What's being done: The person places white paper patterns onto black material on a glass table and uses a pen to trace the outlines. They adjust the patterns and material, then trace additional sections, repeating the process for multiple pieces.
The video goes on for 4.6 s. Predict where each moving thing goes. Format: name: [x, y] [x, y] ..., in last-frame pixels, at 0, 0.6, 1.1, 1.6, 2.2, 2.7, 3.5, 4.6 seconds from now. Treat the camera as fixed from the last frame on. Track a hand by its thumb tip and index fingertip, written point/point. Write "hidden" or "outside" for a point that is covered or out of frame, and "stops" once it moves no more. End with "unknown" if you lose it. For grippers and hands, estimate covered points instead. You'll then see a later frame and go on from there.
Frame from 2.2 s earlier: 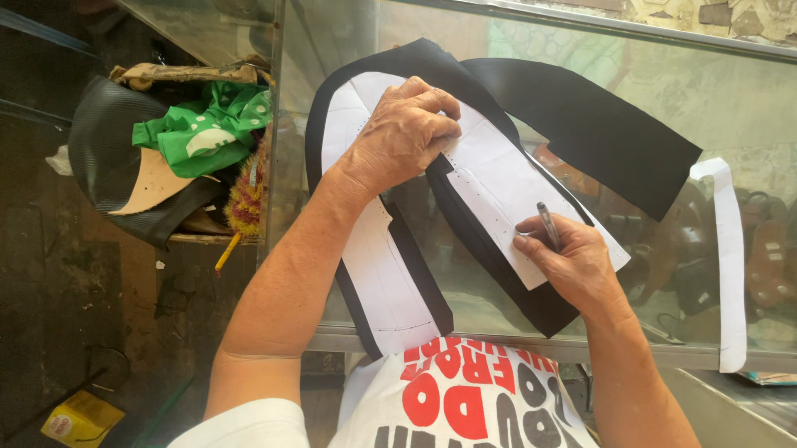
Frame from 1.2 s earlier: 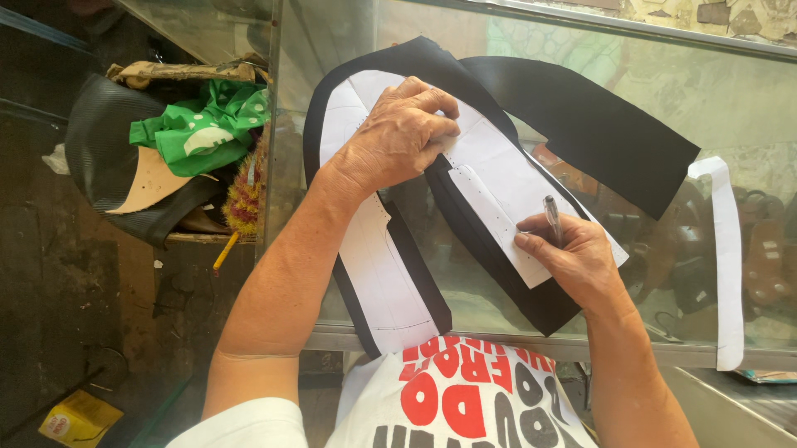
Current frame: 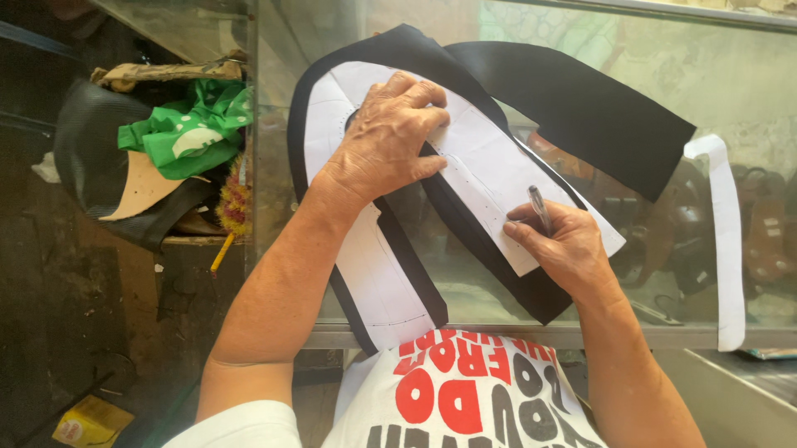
clear pen with black grip: [540, 210] [581, 218] [628, 216] [578, 254] [549, 257] [525, 262] [520, 267] hidden
left hand: [444, 164]/[436, 133] [443, 161]/[443, 132] [444, 162]/[444, 130] [444, 162]/[447, 128] [442, 160]/[452, 126] [443, 161]/[453, 134] [440, 160]/[453, 132] [487, 234]/[494, 205]
right hand: [509, 226]/[511, 222] [543, 243]/[538, 230] [557, 233]/[561, 228] [519, 258]/[544, 244] [517, 263]/[533, 249] [519, 266]/[517, 251] [500, 261]/[503, 236] [594, 233]/[604, 220]

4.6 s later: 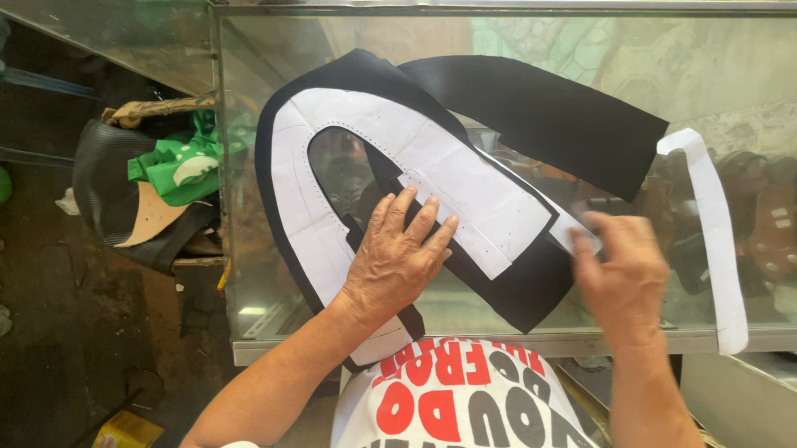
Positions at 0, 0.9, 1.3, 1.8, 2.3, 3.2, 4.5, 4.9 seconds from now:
long white paper strip with taped tip: [564, 227] [544, 192] [528, 166] [535, 172] [566, 190] [452, 176] [427, 170] [426, 169]
left hand: [450, 248]/[453, 220] [452, 243]/[453, 218] [449, 240]/[453, 219] [443, 240]/[447, 219] [434, 241]/[443, 223] stops
right hand: [564, 240]/[575, 227] [580, 230]/[594, 220] [593, 235]/[599, 220] [588, 238]/[598, 212] [632, 275]/[627, 279] [511, 233]/[519, 225] [490, 220]/[497, 212] [489, 221]/[498, 209]

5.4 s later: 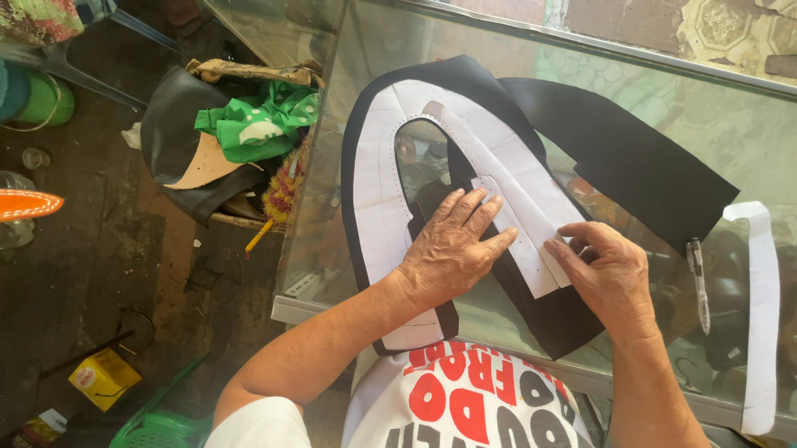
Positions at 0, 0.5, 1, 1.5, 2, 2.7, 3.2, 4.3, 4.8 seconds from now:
left hand: [493, 247]/[512, 232] [493, 249]/[512, 233] [491, 247]/[511, 233] [491, 247]/[512, 233] [490, 248]/[511, 234] [492, 246]/[511, 233] [497, 245]/[514, 232] [519, 267]/[538, 230] [519, 266]/[538, 231]
right hand: [552, 241]/[561, 232] [551, 241]/[561, 231] [552, 240]/[561, 231] [552, 240]/[560, 231] [553, 240]/[561, 232] [554, 238]/[560, 230] [557, 237]/[562, 229] [562, 243]/[560, 237] [630, 267]/[632, 264]

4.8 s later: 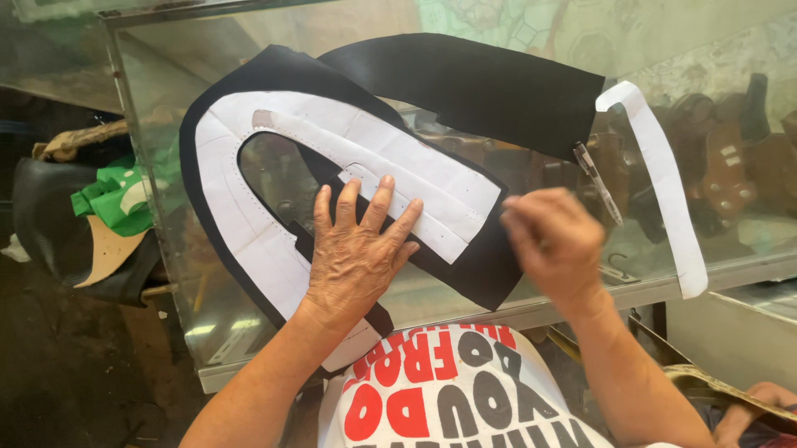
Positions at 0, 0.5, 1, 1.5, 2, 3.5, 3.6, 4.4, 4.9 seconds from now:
long white paper strip with taped tip: [374, 159] [374, 159] [374, 159] [374, 159] [374, 159] [374, 159] [374, 159] [376, 163] [351, 151]
left hand: [416, 243]/[419, 203] [419, 241]/[422, 202] [417, 241]/[422, 202] [412, 237]/[414, 202] [412, 232]/[416, 205] stops
right hand: [514, 205]/[513, 202] [446, 277]/[456, 239] [441, 283]/[454, 243] [439, 282]/[453, 243] [440, 281]/[456, 242] [515, 201]/[514, 190] [513, 202]/[512, 186] [494, 200]/[494, 184] [443, 188]/[430, 177]

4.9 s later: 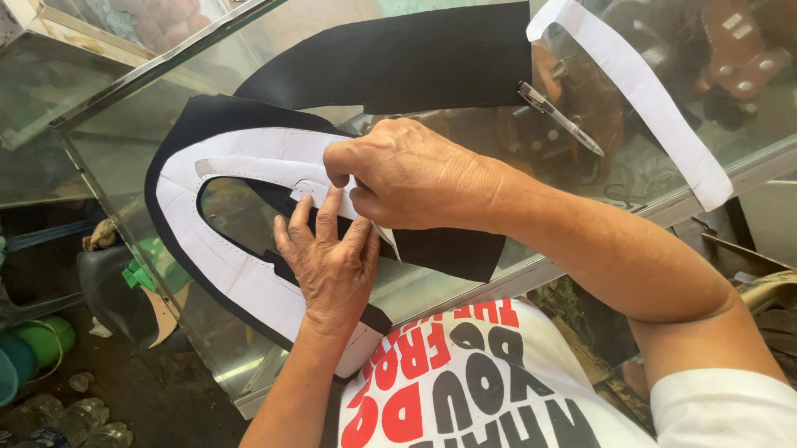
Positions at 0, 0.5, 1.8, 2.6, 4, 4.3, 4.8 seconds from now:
long white paper strip with taped tip: [289, 172] [320, 179] [307, 175] [298, 181] [308, 177] stops
left hand: [373, 224]/[368, 208] [374, 224]/[370, 201] [367, 224]/[360, 204] [354, 217]/[336, 201] [220, 183]/[212, 163] [205, 178]/[212, 172] [202, 178]/[213, 174]
right hand: [363, 184]/[346, 177] [448, 167]/[435, 152] [399, 231]/[400, 220] [382, 230]/[380, 216] [383, 222]/[383, 215] stops

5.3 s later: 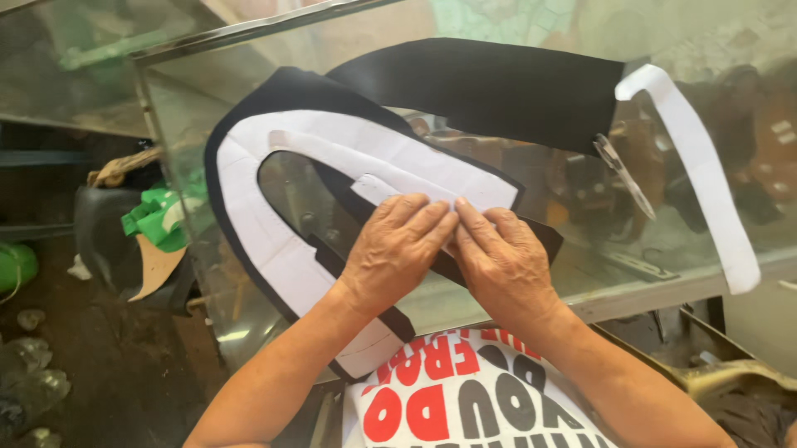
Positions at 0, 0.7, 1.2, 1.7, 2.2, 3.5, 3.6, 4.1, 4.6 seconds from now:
clear pen with black grip: [625, 175] [635, 170] [566, 235] [557, 239] [569, 230] [562, 234] [559, 234] [581, 227] [504, 193]
right hand: [449, 235]/[452, 219] [621, 195]/[627, 202] [528, 229]/[537, 222] [524, 226]/[530, 222] [531, 223]/[535, 222] [525, 225]/[531, 223] [524, 226]/[530, 222] [538, 217]/[539, 219] [491, 196]/[504, 174]

